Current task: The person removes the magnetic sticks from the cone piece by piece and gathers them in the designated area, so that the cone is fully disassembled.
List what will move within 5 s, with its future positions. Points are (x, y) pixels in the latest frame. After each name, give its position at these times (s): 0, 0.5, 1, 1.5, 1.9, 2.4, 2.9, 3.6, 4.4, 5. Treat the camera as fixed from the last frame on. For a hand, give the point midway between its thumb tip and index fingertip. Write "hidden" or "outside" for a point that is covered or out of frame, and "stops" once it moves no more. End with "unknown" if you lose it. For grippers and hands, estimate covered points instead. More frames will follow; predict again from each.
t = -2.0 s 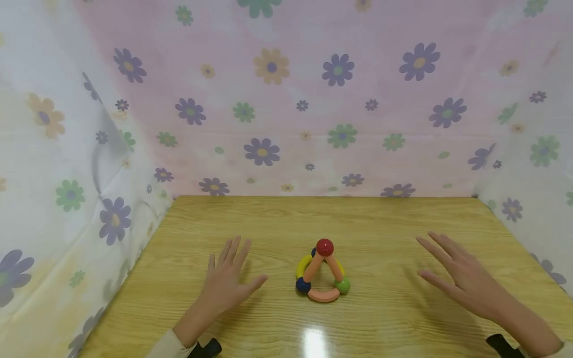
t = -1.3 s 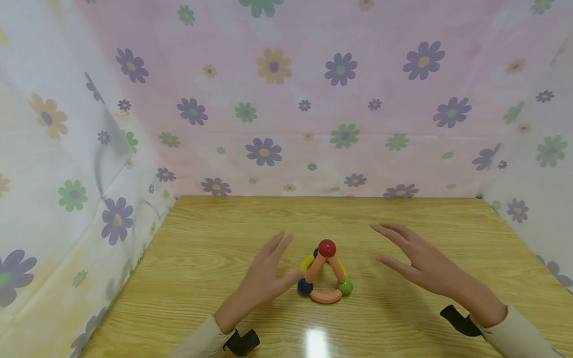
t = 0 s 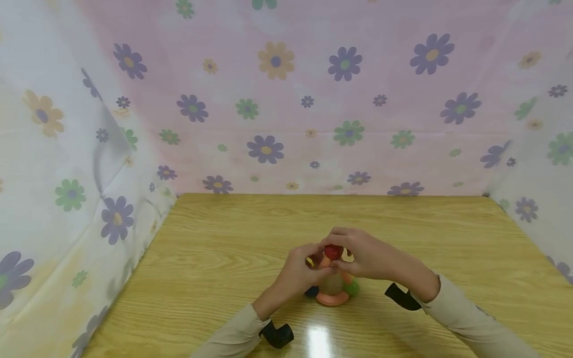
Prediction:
red magnetic ball: (333, 252) (332, 250) (334, 248) (337, 243) (340, 237) (353, 226) (365, 217) stops
left hand: (341, 266) (342, 264) (343, 258) (345, 268) (349, 265) (352, 261) stops
right hand: (330, 259) (331, 257) (333, 253) (336, 248) (338, 242) (352, 229) (365, 220) (367, 220) (369, 216) (370, 215)

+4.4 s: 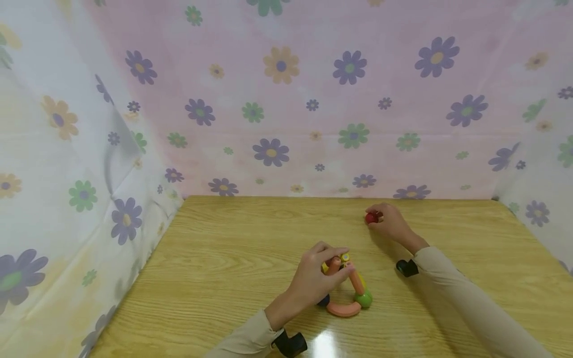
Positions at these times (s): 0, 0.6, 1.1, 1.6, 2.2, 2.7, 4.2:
straight peach magnetic stick: (356, 280) (356, 281) (356, 281) (356, 281) (357, 282) (358, 283) (388, 290)
straight peach magnetic stick: (333, 267) (333, 268) (334, 268) (333, 267) (334, 268) (335, 267) (321, 272)
left hand: (357, 261) (358, 261) (358, 261) (358, 261) (358, 261) (357, 261) (337, 260)
right hand: (374, 218) (375, 218) (378, 218) (376, 227) (367, 263) (356, 269) (403, 294)

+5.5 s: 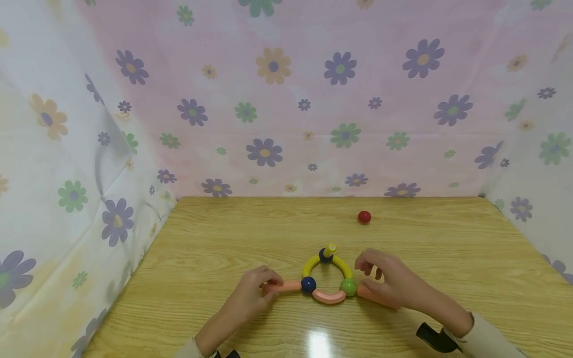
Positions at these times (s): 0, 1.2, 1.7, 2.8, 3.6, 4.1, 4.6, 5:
straight yellow magnetic stick: (329, 251) (332, 238) (344, 235) (355, 262) (353, 262) (354, 262) (366, 253) (379, 242)
straight peach magnetic stick: (374, 296) (374, 296) (374, 296) (328, 322) (312, 322) stops
straight peach magnetic stick: (284, 287) (274, 292) (274, 292) (279, 244) stops
ring of curved magnetic sticks and balls: (328, 278) (330, 278) (332, 278) (315, 270) stops
left hand: (285, 292) (330, 295) (337, 300) (310, 284) (337, 272) (341, 276) stops
right hand: (363, 278) (337, 235) (353, 233) (368, 266) (355, 263) (357, 263) (370, 256) (383, 246)

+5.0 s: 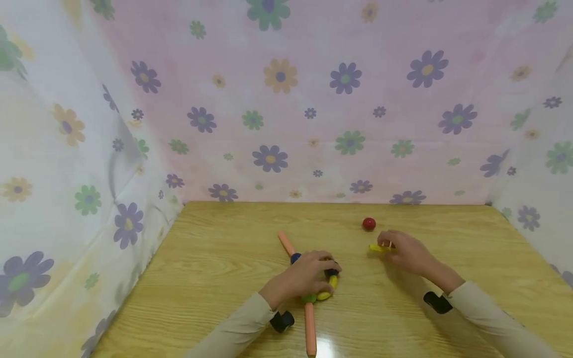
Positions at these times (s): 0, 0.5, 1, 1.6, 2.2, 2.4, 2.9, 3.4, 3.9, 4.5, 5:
straight yellow magnetic stick: (383, 249) (380, 240) (380, 240) (381, 242) (397, 241) (398, 240) (399, 240) stops
straight peach magnetic stick: (311, 329) (311, 329) (311, 329) (317, 333) (318, 333) (318, 332) (325, 330) (339, 320) (350, 298) (353, 292) (354, 292)
straight peach magnetic stick: (287, 245) (287, 245) (287, 245) (280, 249) (281, 249) (281, 250) (273, 255) (257, 270) (266, 290) (280, 319) (286, 330)
ring of curved magnetic sticks and balls: (318, 278) (317, 279) (316, 280) (314, 280) (313, 279) (313, 278) (307, 278) (303, 281) (306, 287) (308, 295) (309, 295)
left hand: (345, 284) (344, 283) (344, 282) (343, 280) (342, 281) (341, 281) (336, 277) (327, 271) (318, 271) (337, 298) (338, 301)
right hand: (388, 252) (383, 242) (384, 241) (386, 243) (401, 242) (400, 241) (388, 257) (367, 288) (353, 305) (356, 295) (357, 292)

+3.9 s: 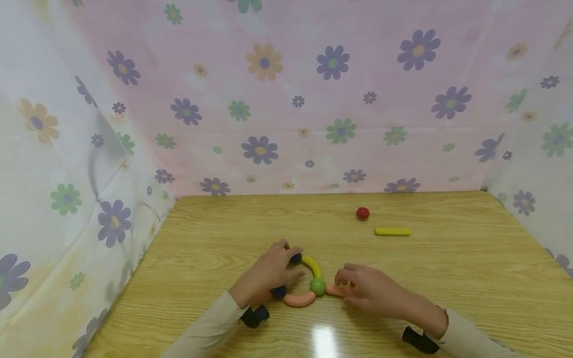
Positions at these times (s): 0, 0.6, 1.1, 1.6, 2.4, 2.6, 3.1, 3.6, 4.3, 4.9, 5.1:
straight peach magnetic stick: (342, 290) (344, 285) (346, 284) (347, 285) (364, 273) (373, 264) (387, 254) (392, 245) stops
straight peach magnetic stick: (254, 285) (267, 316) (273, 326) (273, 326) (273, 326) (273, 326) (273, 326) (273, 326) (273, 326) (273, 326) (271, 335)
ring of curved magnetic sticks and balls: (298, 280) (300, 289) stops
left hand: (310, 264) (329, 291) (330, 294) (331, 293) (332, 294) (332, 293) (332, 293) (331, 293) (332, 293) (330, 291) (327, 291)
right hand: (345, 298) (348, 287) (349, 284) (350, 288) (370, 276) (378, 266) (387, 255) (392, 248) (395, 245) (391, 246) (388, 249)

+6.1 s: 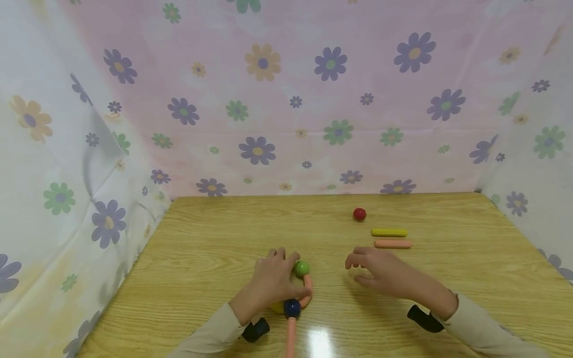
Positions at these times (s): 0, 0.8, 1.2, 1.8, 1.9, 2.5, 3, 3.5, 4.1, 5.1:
straight peach magnetic stick: (291, 338) (319, 341) (322, 337) (338, 305) (339, 299) (342, 284) (342, 286) (352, 275) (366, 268) (387, 258)
ring of curved magnetic sticks and balls: (286, 288) (285, 301) (283, 306) (292, 298) (294, 296) (302, 295) stops
left hand: (311, 276) (307, 273) (305, 274) (304, 281) (308, 284) (325, 299) stops
right hand: (357, 277) (323, 326) (321, 331) (340, 308) (343, 302) (346, 285) (351, 288) (355, 277) (369, 270) (388, 256)

